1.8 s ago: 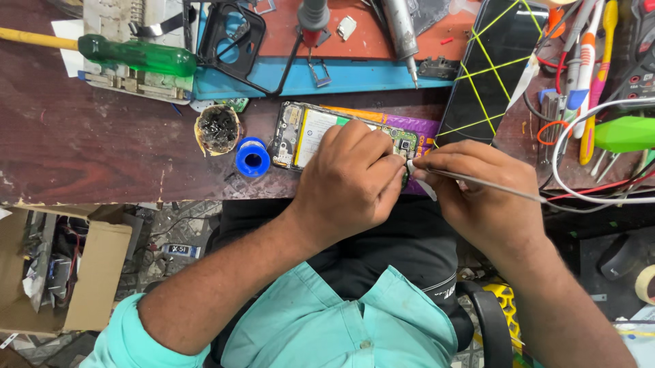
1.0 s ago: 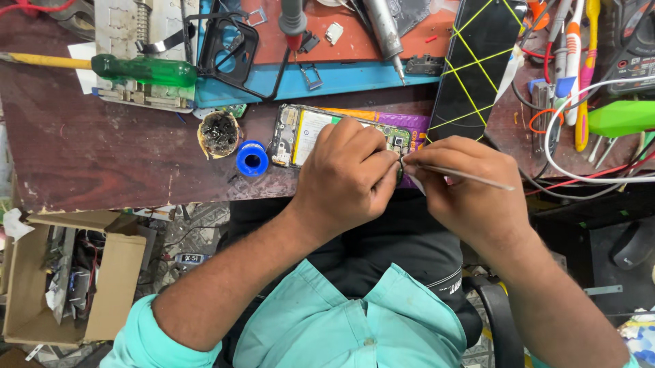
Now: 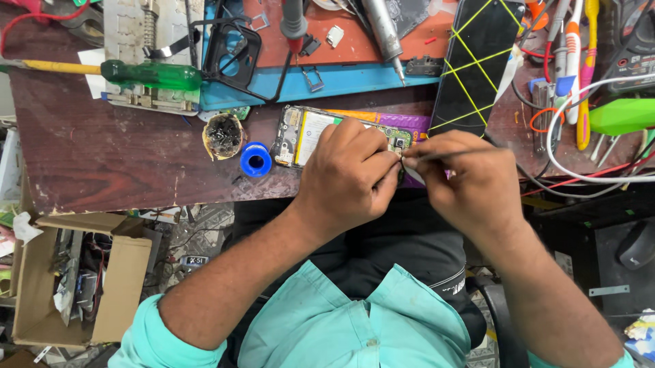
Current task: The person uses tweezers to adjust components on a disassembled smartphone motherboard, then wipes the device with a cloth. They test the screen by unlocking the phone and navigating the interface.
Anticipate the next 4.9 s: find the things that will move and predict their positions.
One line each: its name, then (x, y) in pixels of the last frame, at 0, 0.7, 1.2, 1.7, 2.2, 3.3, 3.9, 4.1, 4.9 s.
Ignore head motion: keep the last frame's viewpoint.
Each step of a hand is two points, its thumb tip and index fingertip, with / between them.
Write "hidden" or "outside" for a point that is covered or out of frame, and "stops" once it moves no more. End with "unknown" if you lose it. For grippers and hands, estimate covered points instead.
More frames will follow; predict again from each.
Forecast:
metal tweezers: (457, 154) (472, 138) (466, 160) (469, 154) (452, 154) (452, 161) (450, 156) stops
small white cleaning cloth: (413, 173) (415, 164) (411, 163) (412, 160) (407, 169) (409, 159) (418, 167) (419, 165) (410, 171)
right hand: (413, 161)/(411, 153) (416, 156)/(437, 118) (416, 158)/(422, 137) (421, 160)/(549, 149) (493, 149)/(490, 134) (488, 171)/(471, 141) (494, 168)/(464, 136) (495, 158)/(469, 139) (475, 171)/(471, 145)

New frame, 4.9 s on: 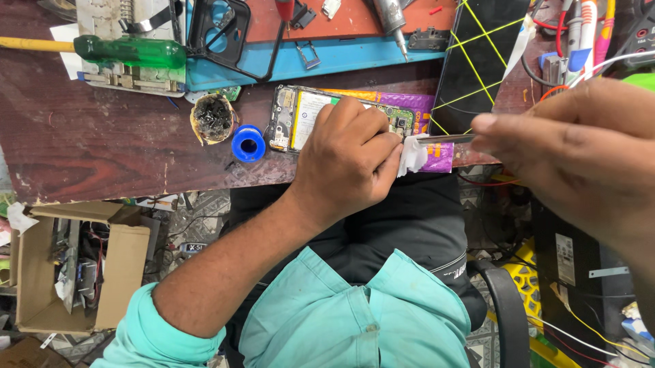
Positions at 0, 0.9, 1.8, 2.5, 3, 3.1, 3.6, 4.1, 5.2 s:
small white cleaning cloth: (412, 154) (417, 133) (423, 132) (415, 157) (421, 131) (422, 131) (425, 129) (416, 149) (515, 138)
right hand: (481, 153)/(478, 125) (505, 158)/(470, 117) (488, 147)/(476, 116) (488, 156)/(475, 128) (495, 133)/(476, 104) (491, 134)/(480, 108) (521, 159)/(478, 124) (482, 134)/(501, 134) (491, 177)/(495, 160)

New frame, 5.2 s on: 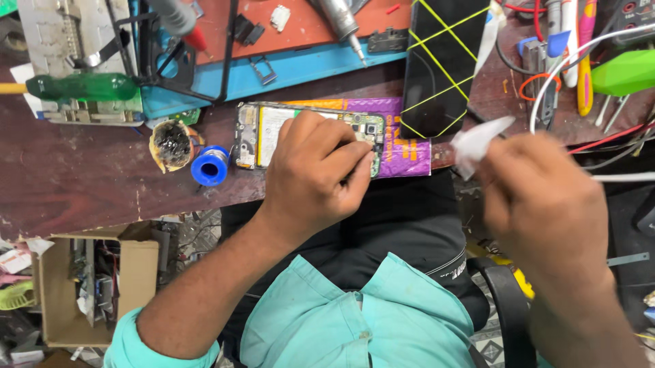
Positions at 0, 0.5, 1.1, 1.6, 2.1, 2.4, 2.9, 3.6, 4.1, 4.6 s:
disassembled smartphone without back cover: (309, 139) (308, 141) (309, 141) (331, 164) (445, 266) (457, 336) (471, 353) (487, 354) (475, 343) (462, 285)
small white cleaning cloth: (476, 143) (503, 4) outside outside outside outside outside outside outside hidden
left hand: (370, 156)/(368, 151) (366, 158)/(365, 151) (347, 196)/(359, 115) (357, 199)/(374, 125) (431, 329)/(436, 244) (388, 336)/(440, 304) (429, 343)/(402, 354) outside/(465, 358) (389, 351)/(431, 338) (401, 361)/(387, 335)
right hand: (474, 176)/(476, 158) (512, 20)/outside (490, 94)/(513, 55) (381, 229)/(377, 195) (442, 294)/(429, 265) (469, 348)/(455, 325) outside/(454, 346) outside/(452, 340) (478, 363)/(452, 336) (489, 333)/(471, 363)

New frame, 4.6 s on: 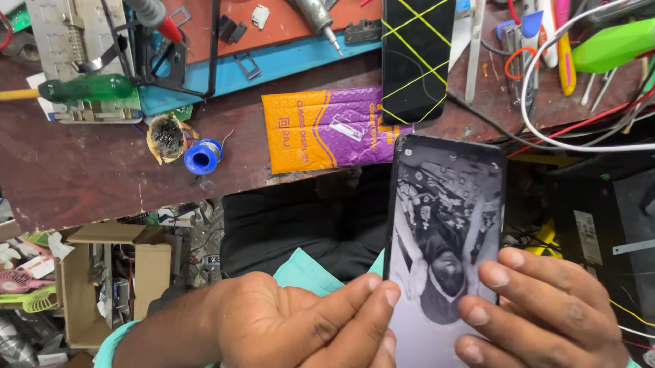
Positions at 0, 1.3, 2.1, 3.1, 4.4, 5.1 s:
disassembled smartphone without back cover: (443, 261) (450, 254) (437, 247) (447, 257) (388, 213) (357, 214)
left hand: (381, 332)/(367, 307) (384, 349)/(381, 314) (385, 293)/(383, 297) (383, 317)/(404, 331) (399, 229)/(404, 168) (371, 205)/(365, 139)
right hand: (476, 310)/(455, 337) (485, 328)/(476, 342) (473, 295)/(466, 304) (489, 323)/(483, 324) (417, 232)/(413, 214) outside

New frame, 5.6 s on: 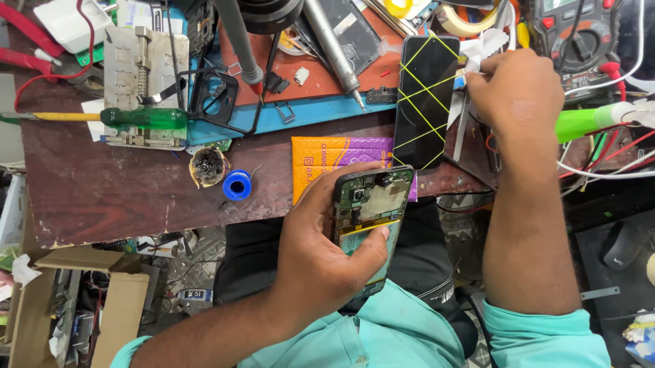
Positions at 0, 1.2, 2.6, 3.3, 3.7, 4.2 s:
disassembled smartphone without back cover: (368, 233) (357, 239) (394, 220) (364, 247) (376, 260) (369, 254)
small white cleaning cloth: (481, 49) (440, 265) (452, 243) (502, 292) (534, 320) (532, 328)
left hand: (382, 235)/(376, 170) (341, 178)/(353, 169) (397, 239)/(384, 201) (404, 275)/(392, 274) (403, 297)/(415, 285) (377, 286)/(399, 278)
right hand: (469, 77)/(484, 69) (427, 247)/(438, 215) (477, 241)/(477, 228) (498, 291)/(494, 261) (485, 316)/(494, 284) (484, 319)/(489, 294)

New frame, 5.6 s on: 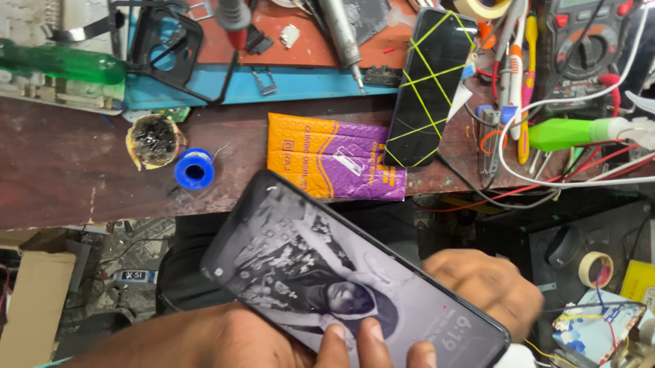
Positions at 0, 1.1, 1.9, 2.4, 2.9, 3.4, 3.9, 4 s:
disassembled smartphone without back cover: (353, 286) hidden (309, 290) (308, 281) (306, 273) (304, 267) (304, 280) (307, 279)
small white cleaning cloth: (517, 358) (495, 334) (437, 344) (426, 330) (431, 352) (428, 350) (421, 357) (421, 356)
right hand: (465, 360)/(455, 348) (489, 338)/(469, 312) (475, 340)/(464, 333) (460, 330)/(443, 320) (475, 351)/(460, 334) (445, 344)/(457, 325) (437, 337)/(444, 334) (434, 336)/(445, 332)

